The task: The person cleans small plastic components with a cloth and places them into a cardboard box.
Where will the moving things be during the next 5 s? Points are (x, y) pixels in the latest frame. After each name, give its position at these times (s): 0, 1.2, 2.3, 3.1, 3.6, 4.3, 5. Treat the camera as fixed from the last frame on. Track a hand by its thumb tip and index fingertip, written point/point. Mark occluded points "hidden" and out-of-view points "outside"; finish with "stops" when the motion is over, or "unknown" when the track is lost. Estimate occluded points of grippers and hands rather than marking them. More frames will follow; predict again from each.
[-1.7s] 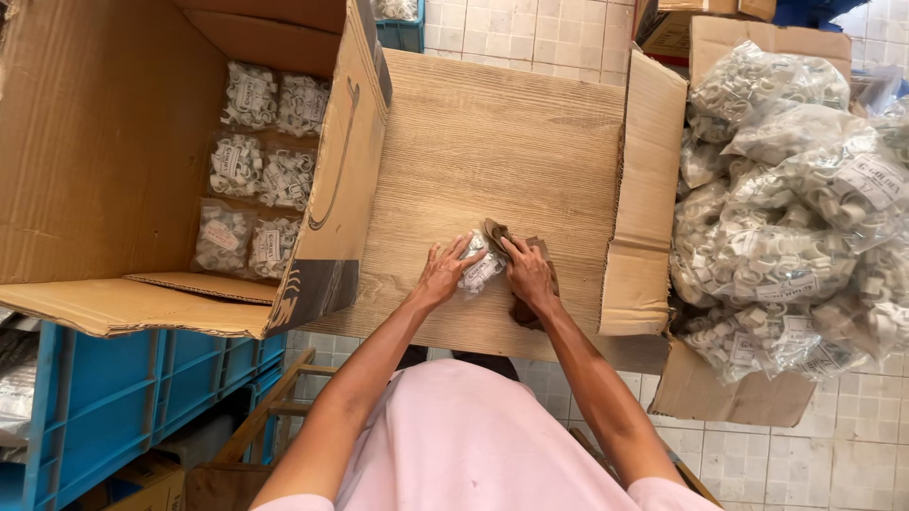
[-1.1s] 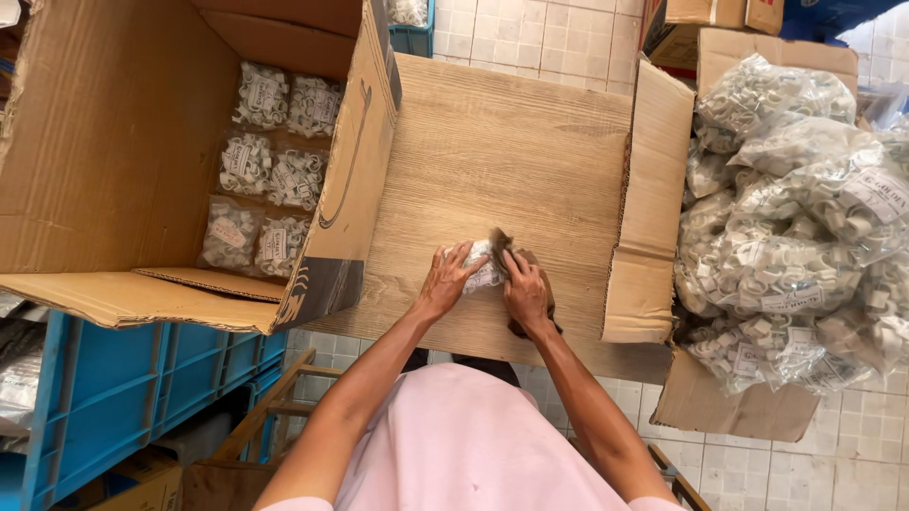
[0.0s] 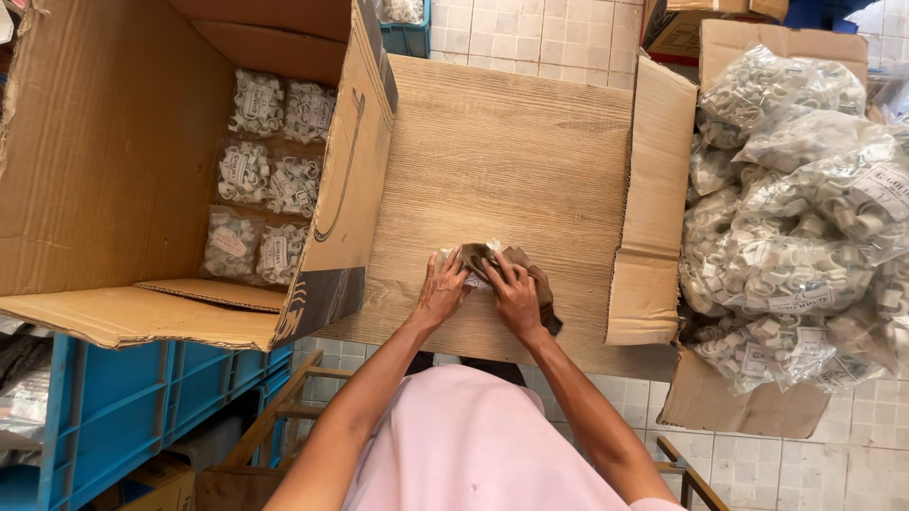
brown cloth: (516, 275) (531, 288) (523, 274) (513, 277) (517, 277) (522, 260) (525, 264)
right hand: (498, 284)/(482, 261) (505, 289)/(501, 272) (498, 272)/(491, 252) (476, 283)/(480, 260) (487, 272)/(483, 253) (501, 246)/(493, 234) (508, 262)/(503, 242)

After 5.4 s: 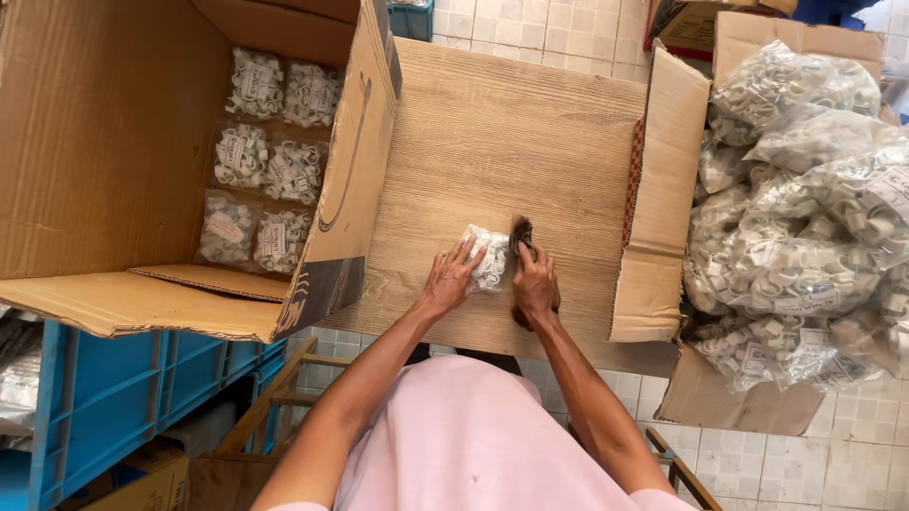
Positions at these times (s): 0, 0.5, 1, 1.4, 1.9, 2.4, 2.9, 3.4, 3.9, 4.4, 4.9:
brown cloth: (530, 267) (520, 251) (542, 257) (545, 267) (545, 267) (542, 262) (513, 264) (512, 261) (511, 272) (536, 272) (538, 281)
left hand: (471, 285)/(484, 250) (455, 280)/(478, 263) (468, 287)/(480, 263) (483, 292)/(481, 253) (479, 293)/(466, 246) (480, 282)/(482, 242) (479, 283)/(479, 250) (477, 283)/(480, 245) (478, 282)/(477, 251) (480, 282)/(481, 243) (479, 281)/(481, 244)
right hand: (521, 259)/(519, 243) (499, 241)/(484, 230) (529, 255)/(527, 233) (488, 259)/(498, 266) (490, 271)/(511, 252) (516, 253)/(535, 219) (500, 265)/(488, 244) (509, 262)/(502, 232) (496, 267)/(491, 248) (524, 267)/(519, 241) (523, 273)/(516, 258)

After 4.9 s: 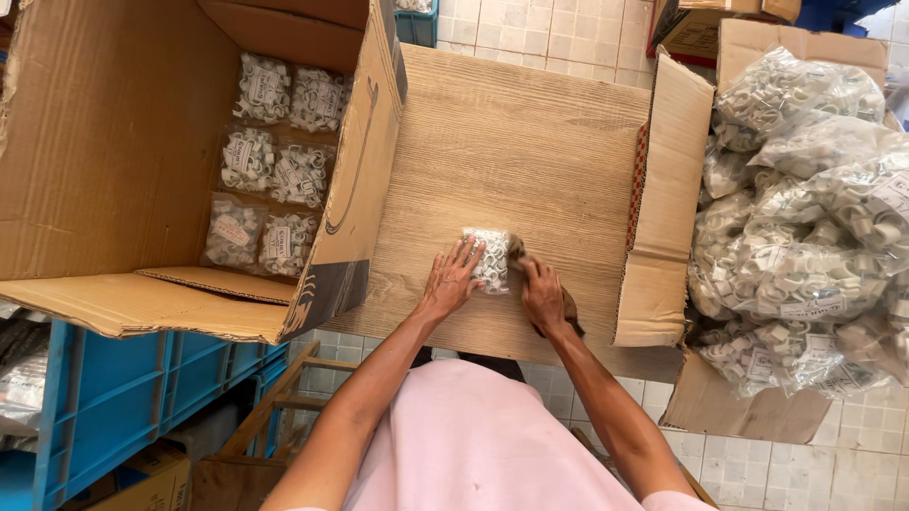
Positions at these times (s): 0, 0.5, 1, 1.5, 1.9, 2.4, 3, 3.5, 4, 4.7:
brown cloth: (541, 284) (537, 284) (519, 251) (519, 258) (541, 294) (523, 274) (525, 280) (524, 283) (527, 294) (522, 272)
right hand: (526, 276)/(518, 261) (523, 271)/(520, 263) (504, 242)/(486, 227) (503, 260)/(486, 231) (513, 292)/(510, 281) (506, 270)/(500, 247) (502, 274)/(499, 261) (495, 280)/(487, 267) (502, 296)/(490, 278) (492, 272)/(488, 249)

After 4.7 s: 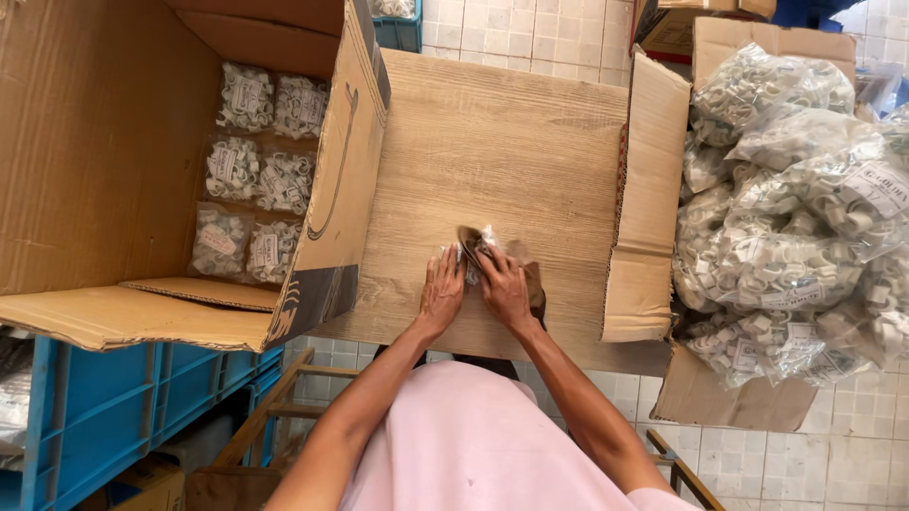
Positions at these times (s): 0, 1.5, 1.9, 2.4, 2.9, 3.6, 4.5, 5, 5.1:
small clear bag of white plastic clips: (476, 260) (466, 262) (471, 268) stops
brown cloth: (510, 271) (514, 261) (513, 265) (515, 285) (518, 280) (510, 279) (499, 268) (517, 297) (524, 303)
left hand: (465, 283)/(465, 258) (459, 283)/(468, 255) (448, 275)/(470, 261) (472, 293)/(457, 249) (461, 293)/(462, 249) (456, 296)/(457, 254) stops
right hand: (480, 272)/(475, 250) (495, 256)/(484, 231) (497, 265)/(476, 241) (498, 284)/(483, 260) (502, 272)/(490, 245) (491, 263)/(486, 238) (477, 271)/(460, 248) (486, 299)/(480, 276) (494, 306)/(490, 285)

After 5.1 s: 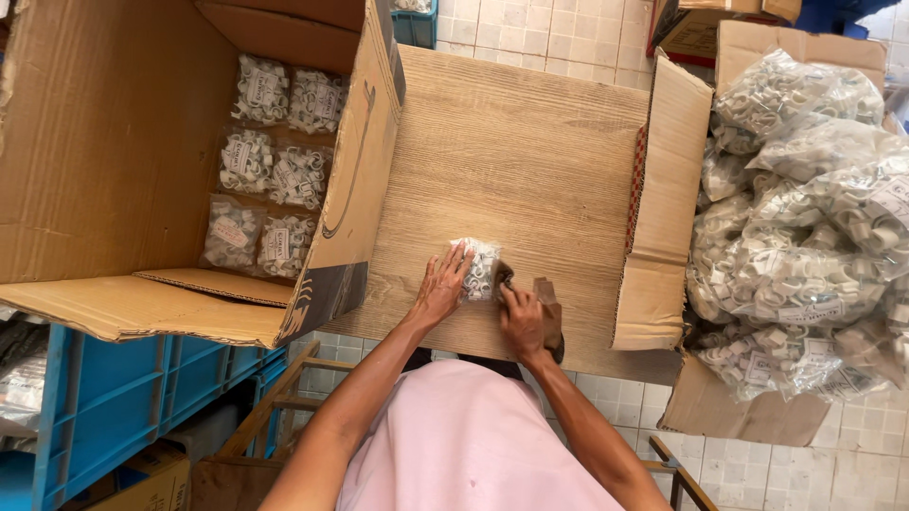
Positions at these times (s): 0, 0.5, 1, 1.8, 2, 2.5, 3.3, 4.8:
small clear bag of white plastic clips: (474, 268) (474, 269) (481, 276) (485, 265) (493, 260) (479, 262) (478, 260) (496, 261)
brown cloth: (533, 305) (534, 296) (512, 262) (548, 283) (548, 283) (551, 283) (529, 278) (549, 284)
left hand: (461, 295)/(471, 254) (461, 295)/(471, 254) (458, 290)/(475, 270) (485, 298)/(494, 263) (493, 299)/(492, 253) (476, 292)/(470, 245) (461, 293)/(473, 248) (479, 281)/(468, 243)
right hand: (503, 307)/(499, 285) (499, 298)/(494, 284) (493, 248)/(477, 236) (496, 276)/(503, 272) (493, 270)/(502, 263) (545, 273)/(535, 248) (514, 260)/(520, 226) (541, 272)/(537, 246)

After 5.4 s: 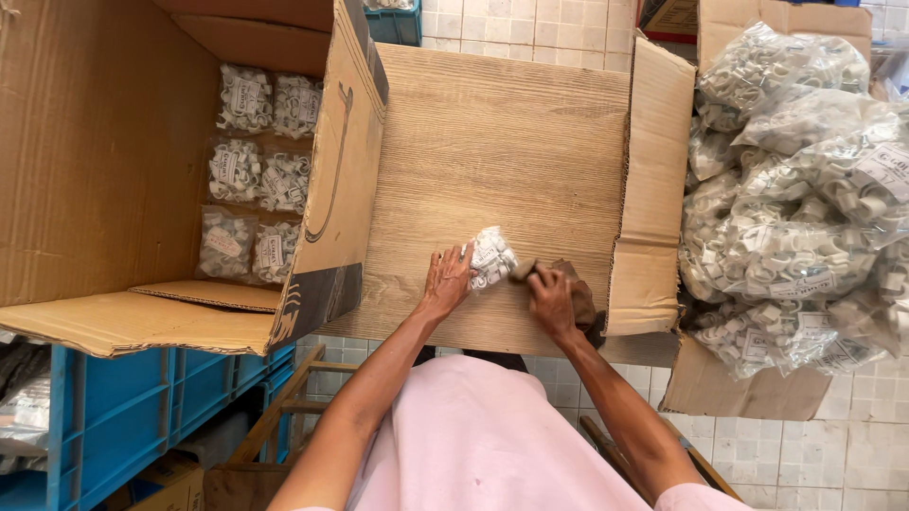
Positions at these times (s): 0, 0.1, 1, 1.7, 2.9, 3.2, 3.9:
small clear bag of white plastic clips: (489, 257) (485, 254) (473, 253) (460, 254) (231, 103) (250, 134) (333, 259)
left hand: (476, 275)/(470, 245) (478, 272)/(458, 245) (470, 297)/(464, 244) (441, 294)/(457, 280) (218, 121)/(217, 110) (242, 161)/(252, 166) (301, 285)/(311, 262)
right hand: (534, 285)/(530, 281) (538, 261)/(536, 255) (505, 268)/(505, 247) (478, 244)/(477, 232) (246, 109)/(268, 90) (224, 118)/(271, 119) (355, 261)/(368, 249)

